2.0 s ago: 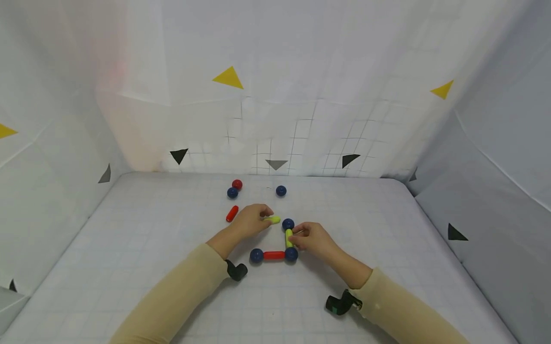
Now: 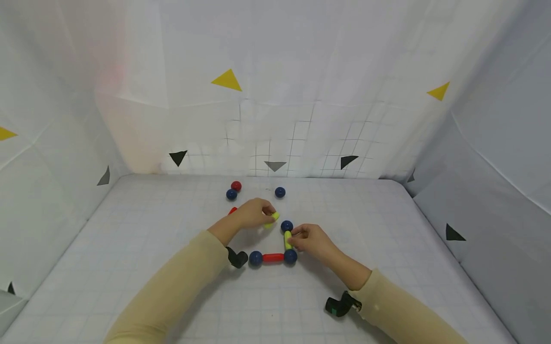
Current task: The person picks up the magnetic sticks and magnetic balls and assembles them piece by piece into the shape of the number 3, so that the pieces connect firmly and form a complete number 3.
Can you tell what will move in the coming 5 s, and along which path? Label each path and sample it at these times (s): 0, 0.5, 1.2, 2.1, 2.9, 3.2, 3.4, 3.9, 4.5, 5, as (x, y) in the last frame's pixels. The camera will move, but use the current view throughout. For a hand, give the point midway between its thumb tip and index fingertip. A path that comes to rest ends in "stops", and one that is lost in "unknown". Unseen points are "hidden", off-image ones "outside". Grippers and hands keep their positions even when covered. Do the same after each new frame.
lime green magnetic stick: (272, 220) (280, 212) (282, 210) (284, 214) stops
left hand: (281, 218) (288, 209) (288, 208) (289, 211) (288, 211) (287, 210) (286, 210) (283, 202) (282, 190) (287, 190)
right hand: (294, 239) (294, 238) (294, 238) (295, 239) (296, 235) (295, 230) stops

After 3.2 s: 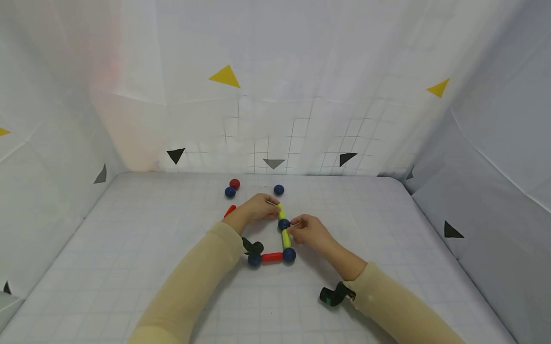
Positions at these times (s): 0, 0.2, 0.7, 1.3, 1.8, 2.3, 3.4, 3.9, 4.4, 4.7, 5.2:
blue magnetic ball: (279, 190) (279, 190) (279, 190) (279, 190) (280, 190) (279, 191) (280, 199) stops
left hand: (286, 208) (285, 207) (282, 200) (281, 187) (286, 187) (285, 190) (285, 199) (286, 200) (286, 200) (285, 200) (278, 197)

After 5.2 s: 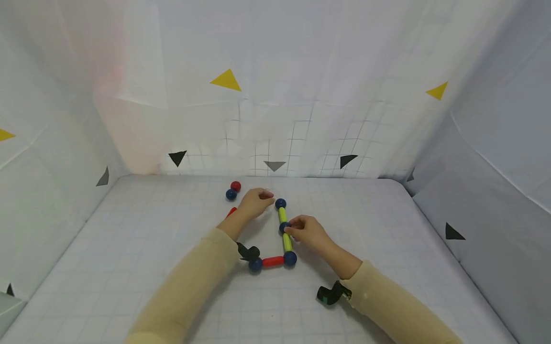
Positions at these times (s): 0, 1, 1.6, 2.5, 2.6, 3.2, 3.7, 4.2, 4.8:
red magnetic stick: (232, 212) (232, 212) (232, 212) (232, 211) (232, 211) (243, 204) (256, 201) (263, 201) (270, 203)
left hand: (279, 199) (256, 203) (242, 208) (238, 214) (239, 214) (249, 206) (262, 201) (270, 201) (275, 203)
right hand: (292, 228) (292, 228) (292, 228) (292, 229) (293, 228) (297, 210) (290, 200) stops

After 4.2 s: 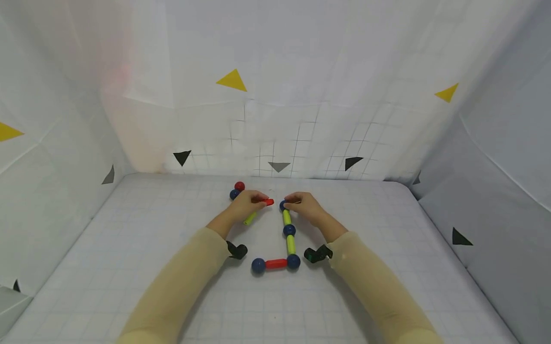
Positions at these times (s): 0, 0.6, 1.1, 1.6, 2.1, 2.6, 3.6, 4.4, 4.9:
blue magnetic ball: (234, 194) (234, 194) (234, 194) (234, 194) hidden hidden (235, 193) (248, 195) (257, 199)
left hand: (273, 202) (279, 204) (280, 205) (276, 203) (263, 199) (251, 194) (243, 192) (255, 194) (264, 197)

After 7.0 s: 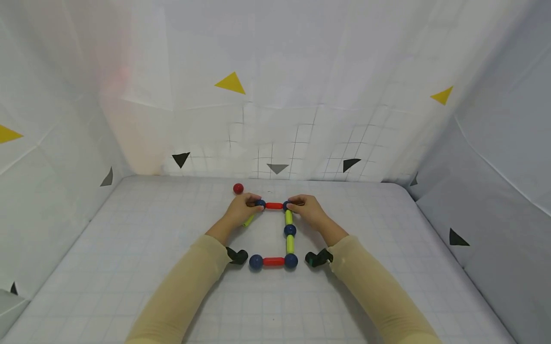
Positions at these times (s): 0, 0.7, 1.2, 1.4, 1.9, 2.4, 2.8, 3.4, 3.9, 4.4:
lime green magnetic stick: (249, 221) (249, 221) (249, 221) (249, 221) (249, 218) (250, 219) (251, 221) (257, 226) (265, 231) (275, 229)
left hand: (268, 203) (267, 203) (259, 208) (257, 212) (255, 219) (255, 221) (255, 223) (261, 228) (270, 231) (279, 229)
right hand: (292, 203) (293, 204) (293, 203) (293, 203) (293, 204) (296, 204) (298, 210) (296, 225) stops

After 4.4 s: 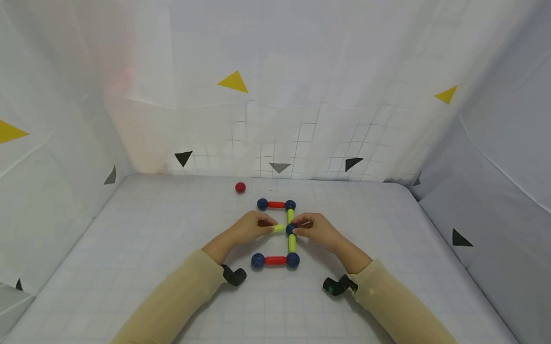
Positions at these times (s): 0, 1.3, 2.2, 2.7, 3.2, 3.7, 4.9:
red magnetic ball: (240, 187) (240, 187) (240, 187) (240, 187) (240, 187) (240, 188) (241, 200)
left hand: (281, 228) (281, 228) (259, 201) (249, 187) (248, 184) (249, 186) (248, 201)

